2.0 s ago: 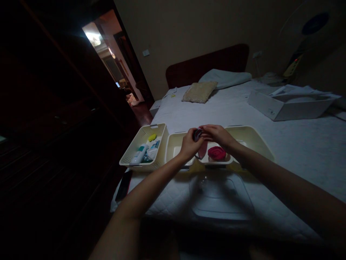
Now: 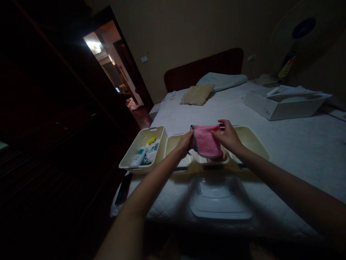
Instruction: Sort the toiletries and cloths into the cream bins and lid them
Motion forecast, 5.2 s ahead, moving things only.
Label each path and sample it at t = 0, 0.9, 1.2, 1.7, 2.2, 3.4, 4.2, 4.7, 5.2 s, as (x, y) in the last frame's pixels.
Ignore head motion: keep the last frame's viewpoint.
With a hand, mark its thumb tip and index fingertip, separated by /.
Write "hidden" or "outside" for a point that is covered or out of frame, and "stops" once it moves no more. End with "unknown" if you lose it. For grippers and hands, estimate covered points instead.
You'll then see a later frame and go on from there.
pink cloth with gray trim: (206, 141) (202, 141) (203, 139) (203, 141) (205, 142) (205, 142) (201, 144) (200, 142) (190, 145)
left hand: (195, 129)/(198, 134) (203, 137)/(199, 136) (202, 139)/(199, 134) (197, 131)/(198, 133) (193, 128)/(195, 132) (192, 143)/(194, 139) (191, 137)/(193, 139) (191, 141)/(191, 137) (181, 146)/(181, 143)
right hand: (213, 131)/(217, 121) (205, 134)/(206, 136) (199, 138)/(201, 141) (204, 139)/(199, 139) (205, 138)/(205, 140) (212, 145)/(212, 142) (206, 141)/(207, 144) (205, 144)/(205, 140) (195, 147)/(194, 144)

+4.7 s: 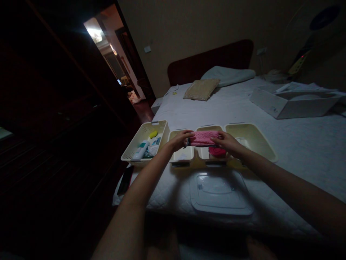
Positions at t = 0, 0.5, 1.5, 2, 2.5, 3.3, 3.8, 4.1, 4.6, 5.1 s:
pink cloth with gray trim: (204, 138) (193, 140) (181, 140) (183, 143) (183, 142) (184, 144) (179, 145) (172, 146) stops
left hand: (195, 137)/(195, 133) (183, 141)/(184, 138) (178, 140)/(178, 137) (177, 141)/(178, 140) (181, 143)/(181, 144) (180, 147)/(181, 146) (172, 142)/(173, 142) (153, 147)/(155, 146) (137, 154)/(139, 151) (139, 155)/(141, 153)
right hand: (209, 140)/(210, 136) (198, 142)/(198, 140) (182, 141)/(183, 138) (184, 139)/(186, 138) unknown

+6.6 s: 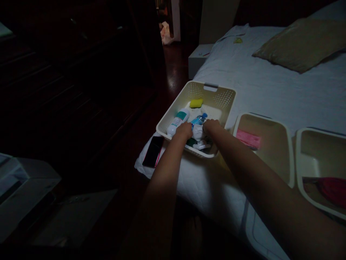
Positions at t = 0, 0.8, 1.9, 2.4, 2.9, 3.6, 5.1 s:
teal cloth with gray trim: (198, 131) (198, 132) (215, 123) (217, 126) (211, 135) (218, 141) (215, 142)
left hand: (190, 130)/(190, 128) (188, 128)/(190, 126) (199, 123)/(201, 120) (194, 122)/(197, 122) (195, 120)/(198, 121) (210, 129)/(213, 129) (215, 132)/(216, 121)
right hand: (206, 131)/(205, 127) (201, 120)/(202, 117) unknown

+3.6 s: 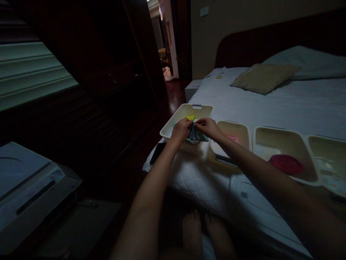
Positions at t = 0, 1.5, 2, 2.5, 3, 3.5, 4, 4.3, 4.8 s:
teal cloth with gray trim: (197, 133) (194, 132) (188, 129) (189, 123) (180, 128) (186, 128) (189, 130) (187, 129) (186, 126)
left hand: (190, 125)/(194, 126) (193, 126)/(194, 120) (183, 114)/(186, 112) (166, 109)/(169, 105) (172, 112)/(173, 110) (185, 112)/(187, 110) (187, 115)/(189, 114) (181, 113)/(183, 111) (165, 110)/(166, 109)
right hand: (195, 125)/(194, 125) (195, 122)/(196, 121) (200, 127)/(197, 125) (214, 117)/(213, 115) (205, 118)/(207, 118) (190, 131)/(190, 125) (195, 128)/(194, 128) (198, 132)/(198, 134) (207, 119)/(210, 123)

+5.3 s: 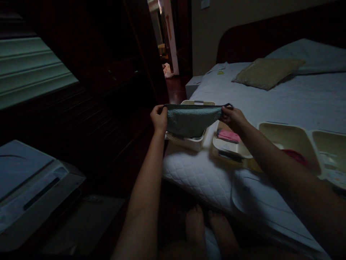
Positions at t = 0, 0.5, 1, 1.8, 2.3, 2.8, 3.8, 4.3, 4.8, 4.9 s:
teal cloth with gray trim: (192, 120) (197, 121) (197, 122) (196, 126) (197, 127) (196, 127) (194, 127) (190, 121) stops
left hand: (165, 107)/(165, 106) (171, 112)/(171, 113) (172, 110)/(172, 112) (197, 108)/(199, 111) (198, 110)/(201, 111) (198, 113)/(199, 113) (194, 113)/(195, 113) (183, 108)/(186, 108) (177, 104)/(179, 104) (178, 105)/(179, 106)
right hand: (220, 107)/(222, 109) (227, 105)/(229, 107) (226, 105)/(227, 108) (197, 111)/(198, 112) (200, 110)/(198, 111) (202, 119)/(191, 110) (201, 124)/(188, 108) (199, 118)/(195, 109) (197, 119)/(200, 104) (195, 121)/(195, 113)

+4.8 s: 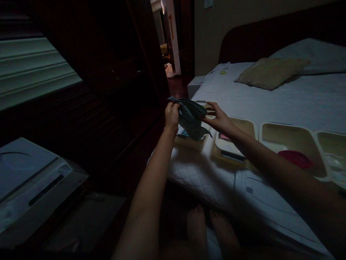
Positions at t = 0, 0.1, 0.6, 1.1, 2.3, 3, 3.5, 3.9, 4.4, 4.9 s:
teal cloth with gray trim: (191, 119) (192, 120) (197, 123) (198, 125) (197, 129) (196, 129) (189, 123) (186, 125) (187, 125) (184, 126)
left hand: (180, 103)/(181, 103) (181, 104)/(182, 106) (182, 112)/(183, 112) (184, 112)/(186, 112) (190, 109)/(191, 113) (190, 115)/(190, 116) (175, 107)/(173, 113) (171, 110)/(170, 115) (168, 111)/(167, 116) (172, 111)/(169, 112)
right hand: (200, 118)/(203, 104) (198, 120)/(197, 113) (206, 108)/(202, 112) (206, 106)/(204, 113) (200, 129)/(198, 125) (200, 130)/(199, 129) (207, 128)/(207, 128) (205, 123)/(205, 127) (212, 126)/(214, 122) (206, 135)/(204, 127)

